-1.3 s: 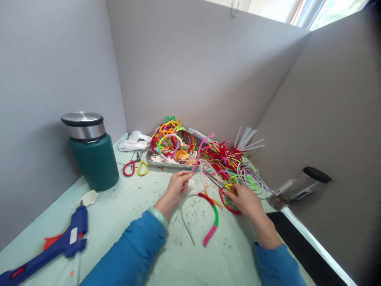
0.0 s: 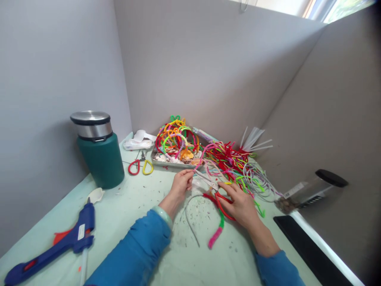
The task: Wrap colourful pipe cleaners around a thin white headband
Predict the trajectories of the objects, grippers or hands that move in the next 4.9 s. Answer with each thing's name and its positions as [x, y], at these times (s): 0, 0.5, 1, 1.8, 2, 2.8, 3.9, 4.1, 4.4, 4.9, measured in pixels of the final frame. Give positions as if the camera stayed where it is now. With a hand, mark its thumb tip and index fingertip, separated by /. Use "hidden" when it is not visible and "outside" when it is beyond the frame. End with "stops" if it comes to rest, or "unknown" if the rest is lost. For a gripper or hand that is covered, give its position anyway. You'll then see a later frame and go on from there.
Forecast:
pink pipe cleaner: [206, 148] [205, 145] [205, 146] [207, 148] [208, 149] [208, 148] [209, 149] [209, 148] [209, 149] [219, 155]
large red and yellow scissors: [217, 191] [217, 191] [217, 191] [218, 191] [216, 191] [219, 188] [216, 190] [216, 190] [220, 189] [231, 176]
left hand: [196, 173]/[195, 173] [196, 172]/[195, 172] [196, 171]/[196, 171] [196, 171]/[196, 171] [195, 172]/[196, 172] [196, 171]/[195, 170] [195, 171]/[195, 171] [195, 171]/[195, 171] [196, 170]/[195, 171] [203, 173]/[204, 175]
right hand: [220, 196]/[219, 184] [220, 196]/[218, 184] [220, 196]/[218, 185] [222, 196]/[219, 184] [220, 197]/[219, 185] [221, 194]/[221, 183] [220, 196]/[218, 186] [220, 197]/[219, 186] [221, 195]/[220, 184] [225, 178]/[228, 171]

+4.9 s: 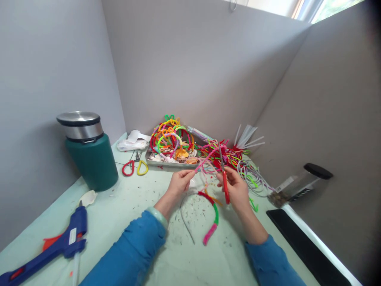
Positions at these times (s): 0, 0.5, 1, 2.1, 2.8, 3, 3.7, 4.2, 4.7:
pink pipe cleaner: [212, 153] [214, 173] [223, 173] [223, 177] [199, 189] [200, 188] [202, 192] [196, 192] [195, 193]
large red and yellow scissors: [224, 173] [230, 166] [236, 168] [240, 168] [217, 171] [218, 172] [222, 172] [220, 172] [228, 168]
left hand: [197, 172]/[198, 173] [203, 179]/[204, 182] [197, 178]/[199, 176] [200, 182]/[198, 184] [207, 187]/[204, 183] [206, 186]/[205, 187] [207, 189]/[206, 190] [205, 185]/[203, 185] [204, 189]/[202, 187]
right hand: [218, 175]/[221, 168] [220, 167]/[225, 165] [226, 168]/[231, 168] [230, 168]/[236, 168] [209, 174]/[212, 172] [210, 174]/[214, 173] [212, 172]/[217, 171] [213, 172]/[216, 170] [220, 170]/[222, 170]

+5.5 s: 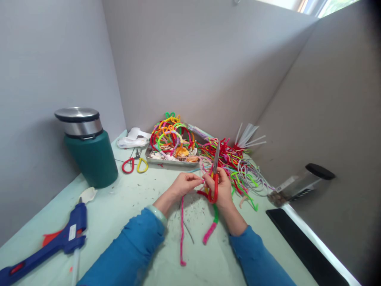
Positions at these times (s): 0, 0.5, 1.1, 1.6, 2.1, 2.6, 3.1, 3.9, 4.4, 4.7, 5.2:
pink pipe cleaner: [183, 203] [182, 200] [180, 198] [180, 197] [207, 180] [207, 173] [216, 174] [225, 169] [236, 172] [231, 170] [249, 166]
large red and yellow scissors: [215, 172] [224, 171] [232, 186] [239, 190] stops
left hand: [205, 180]/[204, 183] [203, 181]/[201, 184] [199, 175]/[195, 179] [201, 176]/[200, 180] [207, 182]/[208, 187] [202, 176]/[201, 181] [204, 182]/[203, 186] [205, 184]/[204, 185] [203, 179]/[201, 181] stops
right hand: [205, 174]/[210, 171] [214, 170]/[219, 168] [229, 189]/[229, 183] [205, 172]/[204, 179] [226, 168]/[224, 173] [211, 173]/[208, 172] [223, 169]/[222, 177] [211, 173]/[210, 181] [212, 173]/[209, 182] [214, 171]/[212, 181] [210, 173]/[209, 183]

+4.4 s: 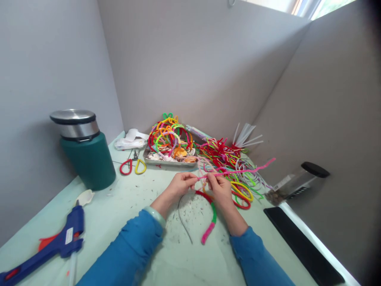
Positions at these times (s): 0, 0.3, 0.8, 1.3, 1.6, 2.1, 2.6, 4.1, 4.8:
pink pipe cleaner: [233, 172] [228, 170] [246, 165] [242, 164] [248, 168] [244, 155] [253, 159] [216, 166] [218, 166]
left hand: [201, 179]/[199, 181] [202, 182]/[201, 184] [201, 180]/[201, 184] [201, 181]/[198, 182] [198, 182]/[198, 188] [202, 185]/[199, 189] [198, 184]/[198, 190] [206, 189]/[202, 197] [205, 191]/[208, 195]

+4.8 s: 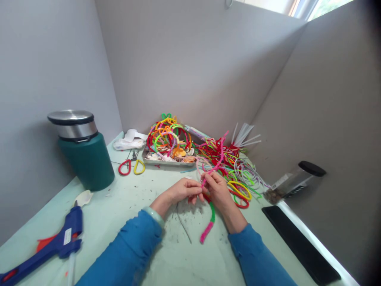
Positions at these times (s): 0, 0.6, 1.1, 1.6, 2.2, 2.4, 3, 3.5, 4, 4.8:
pink pipe cleaner: [217, 166] [210, 182] [191, 204] [185, 199] [188, 199] [189, 199] [213, 178] [220, 175] [229, 176] [234, 162]
left hand: [204, 190]/[207, 195] [204, 196]/[208, 204] [198, 177]/[198, 181] [188, 168]/[191, 170] [188, 168]/[191, 172] [186, 168]/[190, 170] [186, 168]/[187, 168] [185, 166]/[183, 167] [193, 172]/[194, 175] [195, 181]/[198, 183]
right hand: [207, 175]/[204, 178] [215, 171]/[213, 178] [191, 188]/[196, 198] [192, 187]/[194, 196] [208, 175]/[204, 171] [192, 186]/[187, 178] [204, 174]/[199, 182] [207, 173]/[203, 179] [204, 175]/[203, 179] [205, 174]/[205, 182]

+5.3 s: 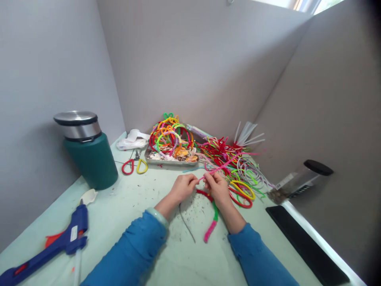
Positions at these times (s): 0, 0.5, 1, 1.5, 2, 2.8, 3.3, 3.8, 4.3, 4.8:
pink pipe cleaner: [230, 161] [231, 159] [227, 157] [220, 155] [217, 157] [216, 157] [216, 159] [214, 160] [205, 164] [207, 181]
thin headband partly wrapped in pink, green and red: [200, 191] [201, 191] [201, 186] [203, 187] [204, 189] [206, 190] [206, 180] [206, 178] [197, 169] [194, 167]
left hand: [199, 181]/[200, 186] [197, 192]/[197, 192] [198, 184]/[196, 189] [200, 185]/[195, 191] [202, 189]/[199, 194] [203, 189]/[203, 191] [204, 180]/[205, 183] [203, 178]/[205, 179] [194, 170]/[193, 174] [192, 169]/[190, 172]
right hand: [207, 173]/[206, 179] [209, 173]/[208, 180] [208, 174]/[207, 181] [205, 176]/[208, 184] [204, 178]/[206, 184] [205, 176]/[207, 183] [205, 177]/[205, 184] [203, 179]/[201, 182] [206, 175]/[205, 177] [198, 182]/[198, 183]

